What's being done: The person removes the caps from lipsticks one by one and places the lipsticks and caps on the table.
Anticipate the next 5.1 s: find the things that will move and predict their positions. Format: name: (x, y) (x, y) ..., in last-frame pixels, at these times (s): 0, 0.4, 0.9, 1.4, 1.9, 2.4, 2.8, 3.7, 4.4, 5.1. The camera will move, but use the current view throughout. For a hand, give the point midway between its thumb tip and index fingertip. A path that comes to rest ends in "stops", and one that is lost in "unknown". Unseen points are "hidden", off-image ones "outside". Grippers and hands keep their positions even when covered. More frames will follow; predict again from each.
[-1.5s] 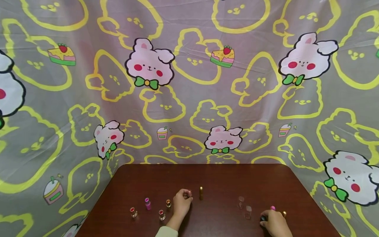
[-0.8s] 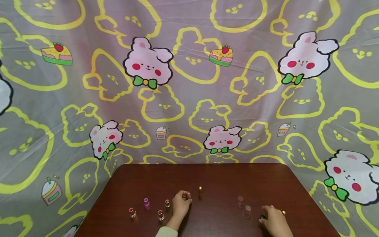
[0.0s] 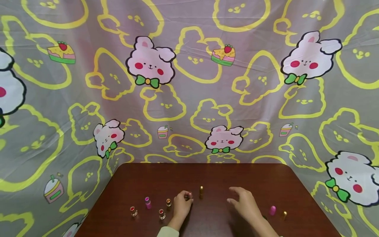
slim gold lipstick body: (201, 196) (201, 196) (201, 196) (202, 196) (202, 195) (205, 195) (206, 192) (211, 182) (209, 176) (205, 174)
slim gold lipstick cap: (201, 190) (201, 190) (201, 190) (202, 189) (203, 189) (205, 188) (208, 187) (217, 178) (218, 173) (215, 172)
left hand: (191, 198) (191, 198) (191, 198) (191, 198) (191, 198) (191, 199) (191, 199) (193, 187) (200, 181) (201, 177)
right hand: (229, 195) (213, 190) (203, 191) (200, 190) (201, 189) (204, 188) (206, 187) (216, 178) (219, 173) (217, 171)

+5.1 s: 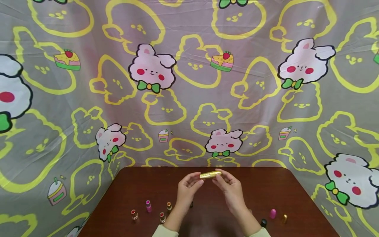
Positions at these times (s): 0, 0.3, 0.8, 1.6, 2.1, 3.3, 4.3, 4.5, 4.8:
slim gold lipstick body: (204, 176) (203, 176) (203, 176) (202, 177) (202, 177) (199, 178) (199, 183) (201, 185) (202, 188)
slim gold lipstick cap: (215, 174) (215, 174) (213, 175) (213, 176) (214, 177) (226, 177) (228, 182) stops
left hand: (201, 178) (203, 177) (204, 176) (203, 177) (201, 179) (194, 180) (198, 182) (200, 184) (203, 187)
right hand: (216, 173) (216, 174) (215, 174) (216, 176) (216, 176) (228, 178) (232, 184) stops

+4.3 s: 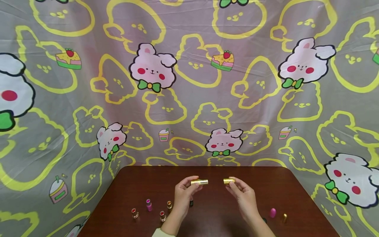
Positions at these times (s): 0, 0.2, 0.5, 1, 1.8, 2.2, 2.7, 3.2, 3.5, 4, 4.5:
slim gold lipstick body: (200, 182) (201, 184) (202, 187) (204, 191) (206, 197) (205, 198) (205, 200) (205, 200) (205, 203) (204, 208) (203, 211)
slim gold lipstick cap: (229, 181) (229, 182) (229, 184) (227, 187) (224, 191) (223, 191) (221, 195) (221, 199) (219, 203) (219, 208) (219, 211)
left hand: (198, 181) (200, 183) (203, 186) (205, 192) (207, 198) (206, 200) (206, 201) (205, 203) (205, 206) (204, 211) (204, 214)
right hand: (232, 183) (232, 184) (232, 185) (230, 188) (224, 191) (223, 191) (220, 195) (219, 201) (218, 204) (217, 209) (217, 212)

